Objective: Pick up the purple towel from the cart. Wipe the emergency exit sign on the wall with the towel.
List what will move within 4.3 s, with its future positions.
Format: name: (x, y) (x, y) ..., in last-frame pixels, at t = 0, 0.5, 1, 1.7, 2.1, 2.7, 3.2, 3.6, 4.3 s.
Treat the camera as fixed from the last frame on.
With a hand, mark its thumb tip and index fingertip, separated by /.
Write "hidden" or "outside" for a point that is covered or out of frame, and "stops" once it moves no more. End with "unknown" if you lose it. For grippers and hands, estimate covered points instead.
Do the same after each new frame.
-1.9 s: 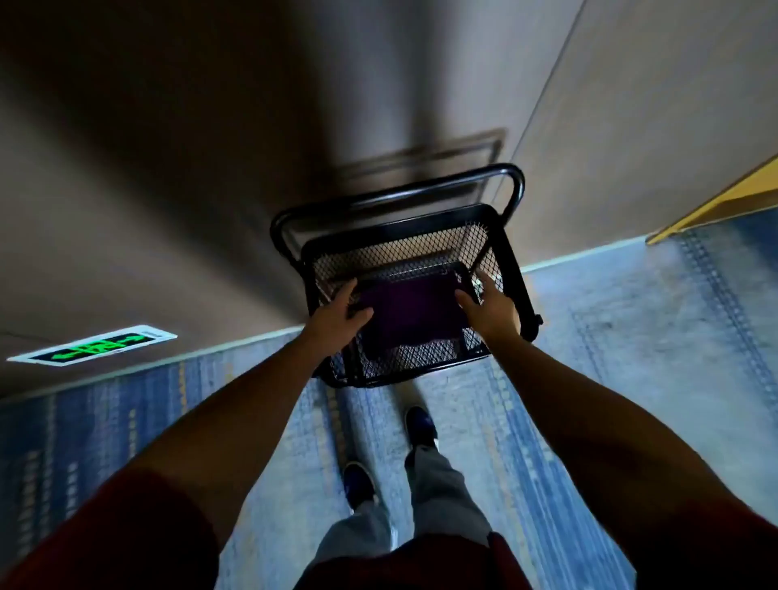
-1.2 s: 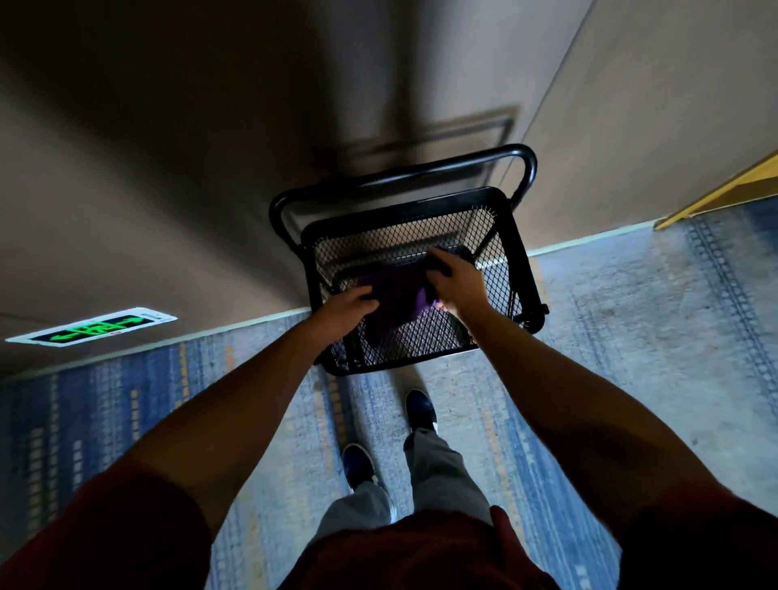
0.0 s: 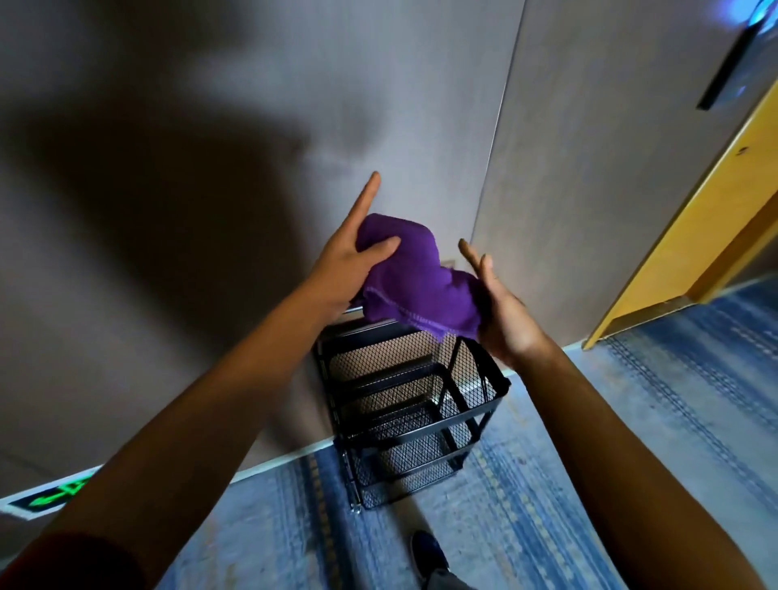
purple towel: (417, 280) (385, 294) (408, 349) outside outside outside outside outside outside
left hand: (398, 243)/(378, 177) (347, 254)/(336, 193) (374, 329)/(392, 307) outside outside outside outside outside outside
right hand: (478, 256)/(457, 244) (433, 272)/(422, 254) (454, 311)/(446, 278) outside/(9, 556) outside outside outside outside outside

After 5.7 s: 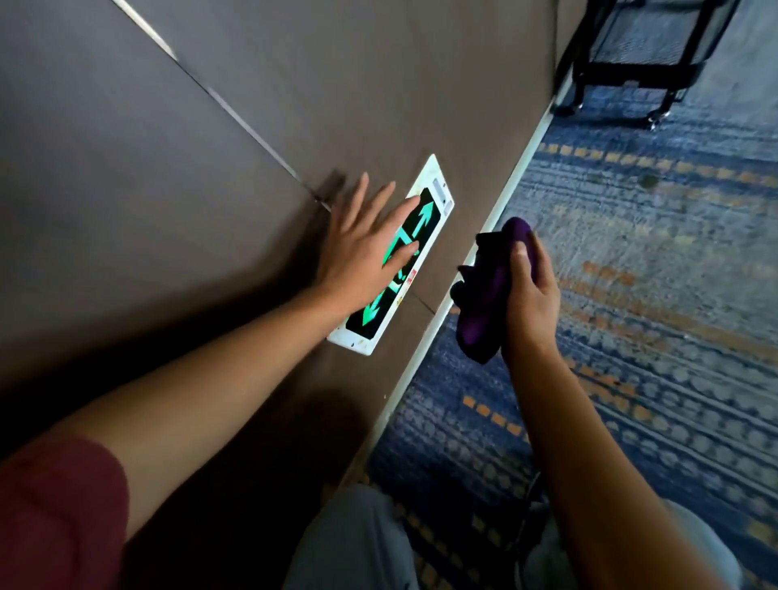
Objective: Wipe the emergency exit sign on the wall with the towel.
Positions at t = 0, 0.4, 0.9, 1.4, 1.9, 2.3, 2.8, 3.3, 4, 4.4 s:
purple towel: (489, 290) (473, 273) (417, 267) (424, 276) (398, 274) (421, 279) (426, 278) (400, 266) (377, 291) (389, 261)
left hand: (413, 240)/(409, 197) (387, 231)/(395, 176) (366, 238)/(381, 188) (362, 230)/(367, 188) (372, 224)/(381, 183) (374, 226)/(383, 182) (376, 225)/(385, 177) (376, 221)/(395, 165) (379, 225)/(399, 165) (375, 217)/(390, 164)
right hand: (513, 249)/(521, 234) (483, 236)/(487, 218) (425, 231)/(444, 208) (445, 249)/(462, 234) (413, 246)/(423, 226) (440, 247)/(446, 232) (448, 248)/(455, 232) (419, 244)/(432, 222) (363, 288)/(374, 263) (381, 254)/(391, 228)

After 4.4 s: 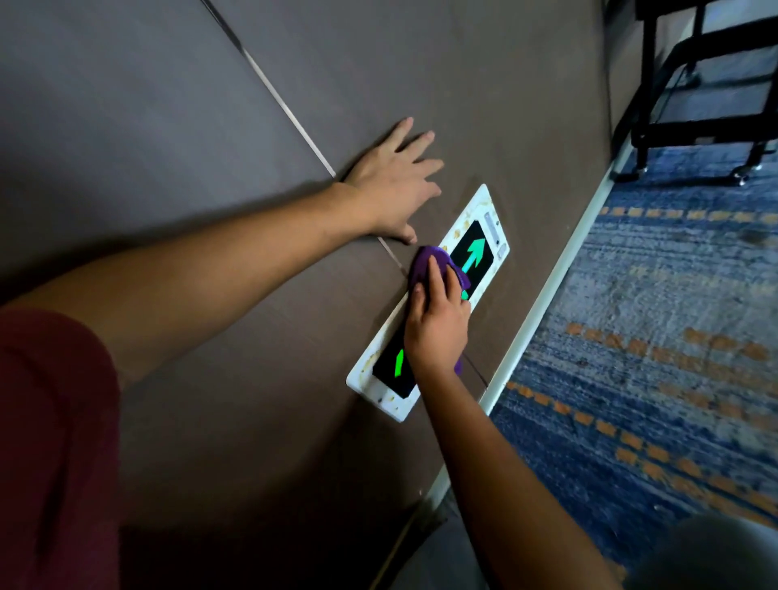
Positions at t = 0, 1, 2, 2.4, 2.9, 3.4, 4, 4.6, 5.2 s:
purple towel: (432, 296) (438, 294) (432, 298) (429, 307) (448, 287) (437, 294) (439, 296) (455, 275) (477, 234)
left hand: (416, 239)/(436, 184) (421, 239)/(436, 186) (420, 234)/(432, 196) (419, 232)/(433, 184) (422, 229)/(434, 183) (426, 226)/(440, 190) (437, 222)/(447, 190) (445, 212)/(453, 182) (443, 212)/(454, 174)
right hand: (422, 286)/(435, 257) (428, 278)/(442, 248) (426, 279)/(441, 254) (424, 290)/(439, 264) (440, 269)/(454, 240) (427, 278)/(439, 251) (428, 283)/(444, 252) (446, 257)/(460, 230) (472, 220)/(484, 196)

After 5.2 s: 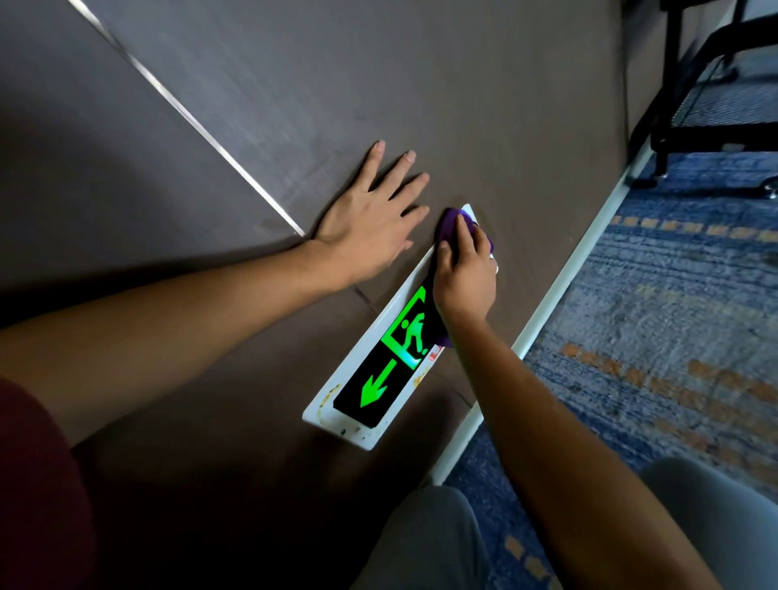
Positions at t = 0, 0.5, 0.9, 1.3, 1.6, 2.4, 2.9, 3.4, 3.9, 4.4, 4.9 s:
purple towel: (455, 257) (443, 284) (463, 247) (456, 257) (468, 247) (476, 289) (463, 256) (456, 269) (458, 320) (465, 306) (428, 373)
left hand: (413, 237)/(427, 194) (412, 246)/(429, 149) (413, 240)/(433, 150) (418, 239)/(433, 158) (421, 238)/(438, 169) (418, 252)/(451, 152) (416, 250)/(452, 153) (422, 252)/(453, 158) (423, 254)/(455, 160) (425, 254)/(455, 161) (416, 259)/(449, 183)
right hand: (449, 242)/(464, 215) (434, 270)/(448, 241) (453, 230)/(469, 207) (445, 243)/(458, 218) (452, 233)/(466, 210) (479, 253)/(492, 235) (464, 226)/(475, 204) (466, 227)/(477, 209) (483, 275)/(496, 264) (483, 261)/(497, 248) (429, 353)/(449, 332)

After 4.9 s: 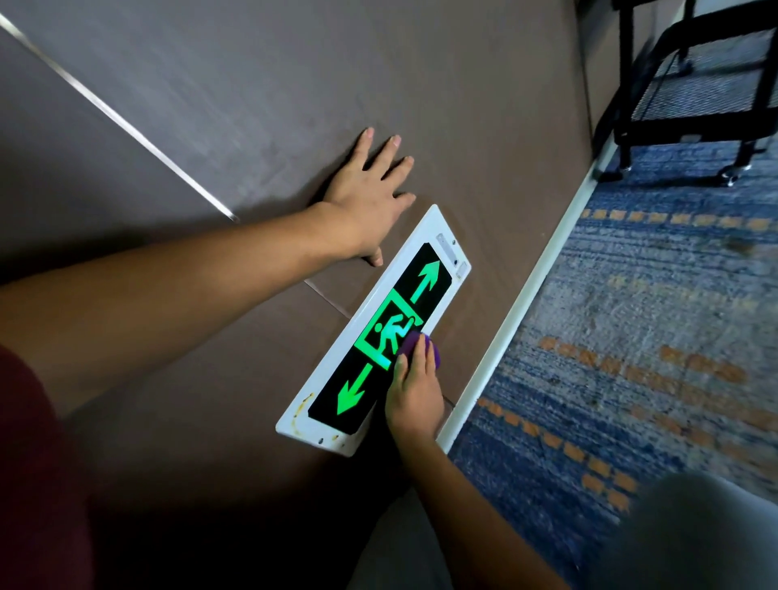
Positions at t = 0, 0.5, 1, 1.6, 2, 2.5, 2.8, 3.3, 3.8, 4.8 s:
purple towel: (406, 375) (412, 367) (402, 386) (369, 443) (396, 397) (384, 418) (388, 410) (358, 442) (352, 459) (340, 478)
left hand: (385, 261)/(415, 183) (389, 255)/(414, 182) (346, 293)/(379, 206) (341, 319)/(375, 224) (341, 315)/(375, 223) (344, 312)/(377, 221) (346, 310)/(378, 220) (342, 319)/(373, 226) (353, 336)/(368, 246) (338, 362)/(369, 267)
right hand: (406, 354)/(425, 332) (425, 325)/(444, 306) (401, 359)/(422, 336) (366, 430)/(388, 398) (395, 379)/(414, 350) (377, 406)/(397, 376) (381, 395)/(401, 364) (372, 409)/(393, 382) (372, 418)/(387, 390) (365, 438)/(386, 414)

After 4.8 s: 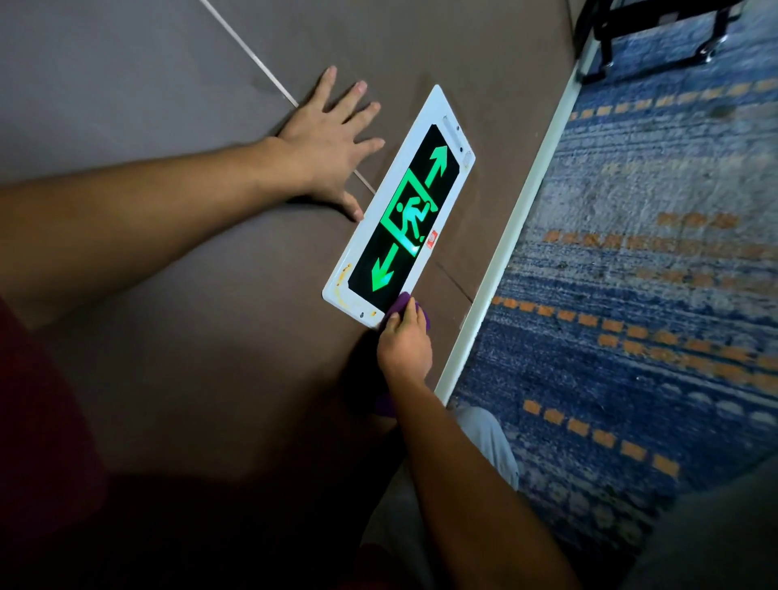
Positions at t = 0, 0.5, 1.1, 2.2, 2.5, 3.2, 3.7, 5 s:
purple towel: (382, 356) (388, 341) (392, 331) (369, 349) (361, 338) (358, 321) (355, 322) (346, 311)
left hand: (372, 221)/(387, 134) (363, 230)/(381, 143) (353, 237)/(371, 155) (356, 237)/(372, 156) (355, 235)/(373, 162) (355, 237)/(376, 167) (351, 237)/(378, 163) (338, 230)/(367, 148)
right hand: (400, 315)/(415, 298) (401, 300)/(417, 279) (409, 288)/(425, 267) (370, 329)/(389, 304) (359, 315)/(377, 289) (354, 301)/(370, 277) (337, 300)/(346, 268) (326, 286)/(346, 258)

